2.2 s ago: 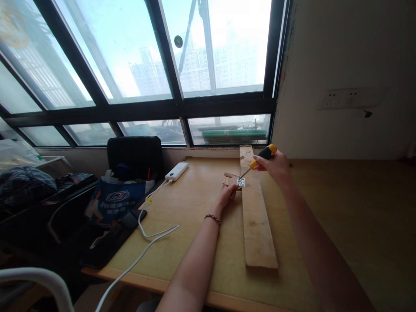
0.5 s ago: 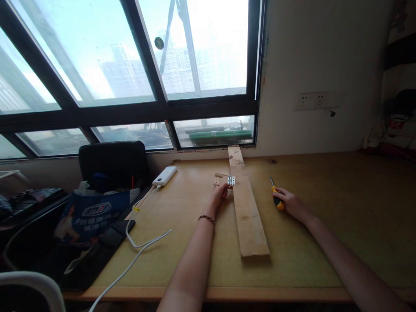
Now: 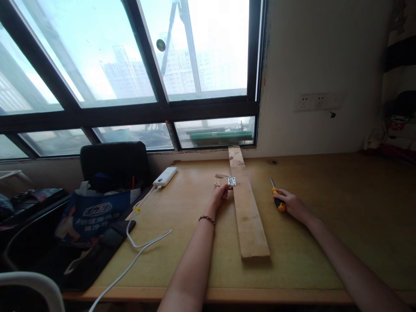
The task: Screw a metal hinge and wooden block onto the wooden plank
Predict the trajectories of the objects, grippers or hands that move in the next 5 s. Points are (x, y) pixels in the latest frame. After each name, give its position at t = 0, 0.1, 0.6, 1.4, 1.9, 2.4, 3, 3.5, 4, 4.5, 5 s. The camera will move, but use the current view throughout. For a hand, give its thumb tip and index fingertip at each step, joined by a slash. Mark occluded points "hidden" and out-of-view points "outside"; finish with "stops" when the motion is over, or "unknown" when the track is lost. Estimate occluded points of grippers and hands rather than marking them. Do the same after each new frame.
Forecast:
left hand: (229, 185)/(229, 190) (229, 185)/(229, 190) (229, 185)/(230, 191) (229, 185)/(229, 190) (228, 185)/(229, 189) (229, 185)/(229, 189) (217, 180)/(214, 177) (229, 185)/(228, 183) stops
right hand: (284, 202)/(273, 197) (284, 203)/(273, 197) (289, 204)/(273, 194) (271, 189)/(274, 178) (230, 191)/(234, 166) (229, 188)/(232, 172) (230, 189)/(231, 175) stops

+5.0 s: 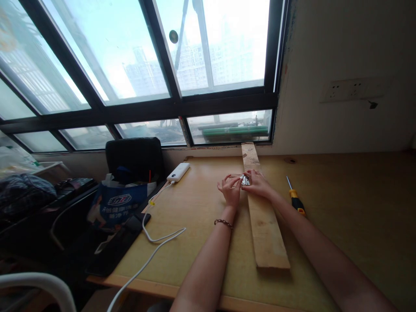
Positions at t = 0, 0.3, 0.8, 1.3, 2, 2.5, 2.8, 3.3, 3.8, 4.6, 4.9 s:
left hand: (242, 181)/(242, 180) (218, 179)/(219, 179) (220, 176)/(219, 179) (244, 178)/(241, 177) stops

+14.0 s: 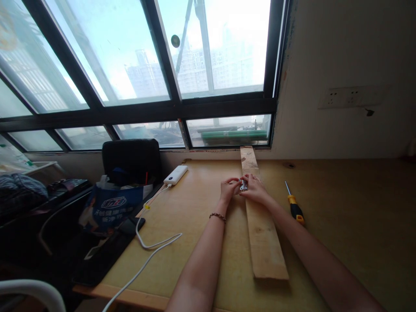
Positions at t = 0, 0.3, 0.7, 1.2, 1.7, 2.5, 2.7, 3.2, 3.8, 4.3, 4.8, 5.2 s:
small wooden block: (237, 187) (237, 188) (237, 187) (237, 187) (237, 187) (237, 187) (236, 187) (234, 187) (233, 186) (202, 194) (200, 194) (199, 194)
left hand: (242, 182)/(240, 180) (241, 181)/(239, 179) (243, 183)/(241, 181) (242, 182)/(240, 181) (242, 182)/(240, 181) (242, 181)/(241, 180) (233, 177)/(232, 175) (219, 179)/(221, 180) (228, 179)/(228, 187) (197, 186)/(194, 192) unknown
right hand: (242, 194)/(242, 178) (242, 193)/(242, 178) (241, 194)/(241, 179) (241, 194)/(242, 178) (241, 193)/(242, 178) (241, 193)/(242, 178) (241, 194)/(242, 178) (240, 194)/(242, 178) (239, 193)/(242, 178) (255, 188)/(258, 178) (258, 214)/(258, 202) (262, 212)/(261, 201)

